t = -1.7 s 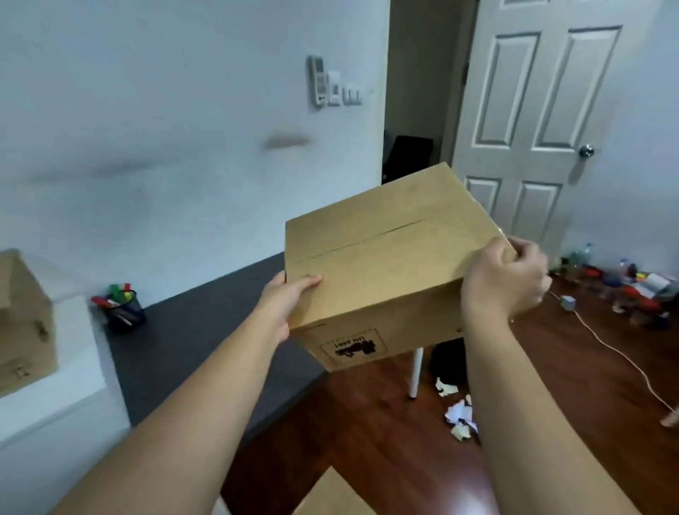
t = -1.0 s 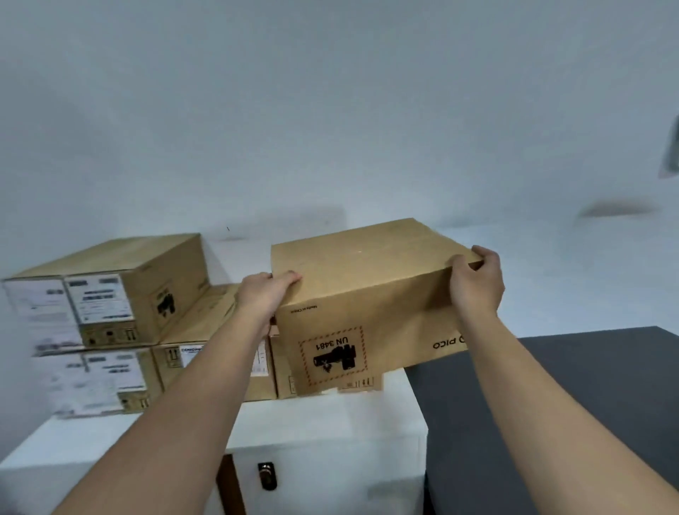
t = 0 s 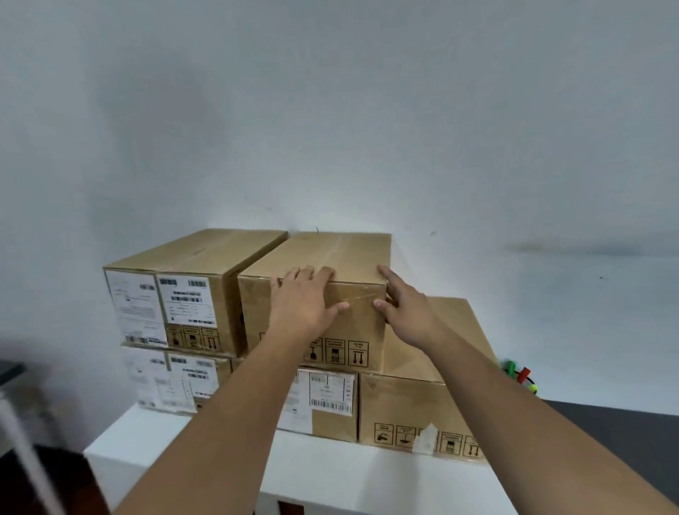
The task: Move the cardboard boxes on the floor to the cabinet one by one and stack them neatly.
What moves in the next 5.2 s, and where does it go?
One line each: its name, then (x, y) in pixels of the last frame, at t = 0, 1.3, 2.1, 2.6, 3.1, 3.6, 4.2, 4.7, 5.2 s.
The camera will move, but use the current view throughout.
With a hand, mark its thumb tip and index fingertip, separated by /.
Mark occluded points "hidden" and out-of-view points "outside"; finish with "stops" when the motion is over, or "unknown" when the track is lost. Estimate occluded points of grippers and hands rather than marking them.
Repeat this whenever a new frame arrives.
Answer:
brown cardboard box: (318, 297) (343, 304) stops
brown cardboard box with red marks: outside outside outside outside hidden hidden (630, 461) (535, 345) (473, 313)
left hand: (352, 299)/(335, 267) outside outside outside unknown
right hand: (375, 299)/(379, 264) outside outside outside outside unknown

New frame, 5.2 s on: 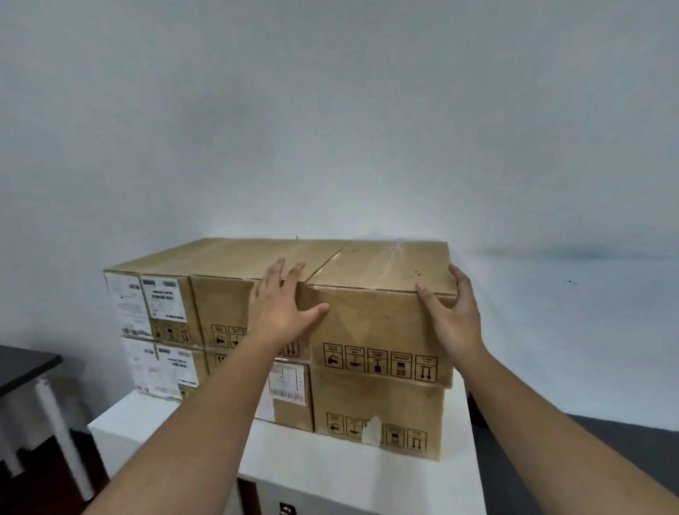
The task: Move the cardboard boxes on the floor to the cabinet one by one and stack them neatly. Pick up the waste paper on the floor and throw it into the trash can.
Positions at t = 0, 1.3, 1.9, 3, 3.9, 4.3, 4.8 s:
brown cardboard box with red marks: (382, 308) (363, 313) hidden hidden hidden hidden hidden
left hand: (328, 302)/(301, 258) (607, 411)/(604, 375) unknown
right hand: (420, 282)/(449, 262) outside unknown

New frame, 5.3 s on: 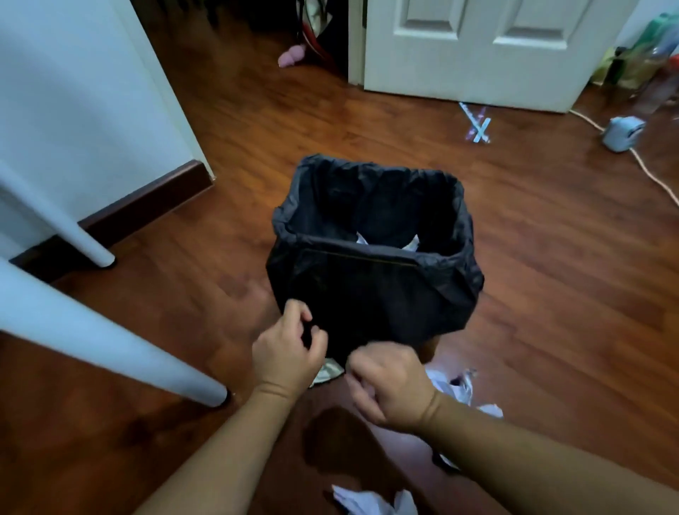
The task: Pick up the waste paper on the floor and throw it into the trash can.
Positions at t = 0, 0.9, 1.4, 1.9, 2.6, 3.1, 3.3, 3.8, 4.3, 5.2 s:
crumpled yellowish paper: (326, 372) (233, 306) (347, 211) hidden hidden hidden hidden hidden hidden hidden
crumpled white paper: (451, 387) (483, 324) (395, 188) (395, 212) (395, 248) hidden hidden hidden hidden hidden
crumpled white printed paper: (485, 416) (485, 416) (485, 416) (485, 416) (536, 272) (397, 218) (383, 230) stops
large crumpled white paper: (373, 502) (373, 502) (373, 502) (373, 502) (428, 327) (331, 212) stops
crumpled pale green paper: outside outside outside outside outside outside outside (331, 419) (340, 246) outside
left hand: (317, 331)/(308, 320) (234, 320)/(226, 318) (329, 203)/(338, 163) outside/(431, 467) (414, 308)/(411, 308) (360, 194)/(335, 148) (336, 247)/(326, 214) (327, 255)/(317, 235) (326, 255)/(315, 238) (346, 248)/(345, 241)
right hand: (345, 372)/(358, 375) (499, 339)/(500, 326) (425, 202)/(426, 131) (449, 404)/(467, 378) (529, 252)/(555, 258) (406, 219)/(439, 143) (362, 261)/(368, 268) outside (338, 227)/(328, 222) (426, 255)/(422, 246)

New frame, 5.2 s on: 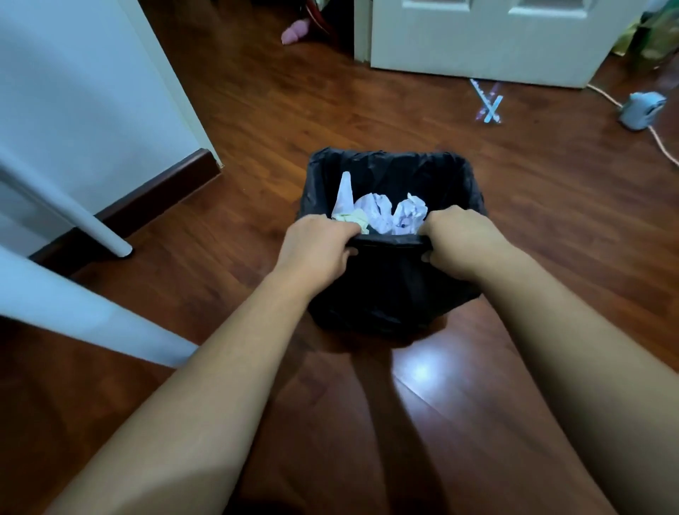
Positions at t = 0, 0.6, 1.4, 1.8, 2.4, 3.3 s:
trash can with black liner: (390, 239) outside hidden hidden hidden hidden
right hand: (431, 249)/(427, 240) outside/(479, 451) unknown

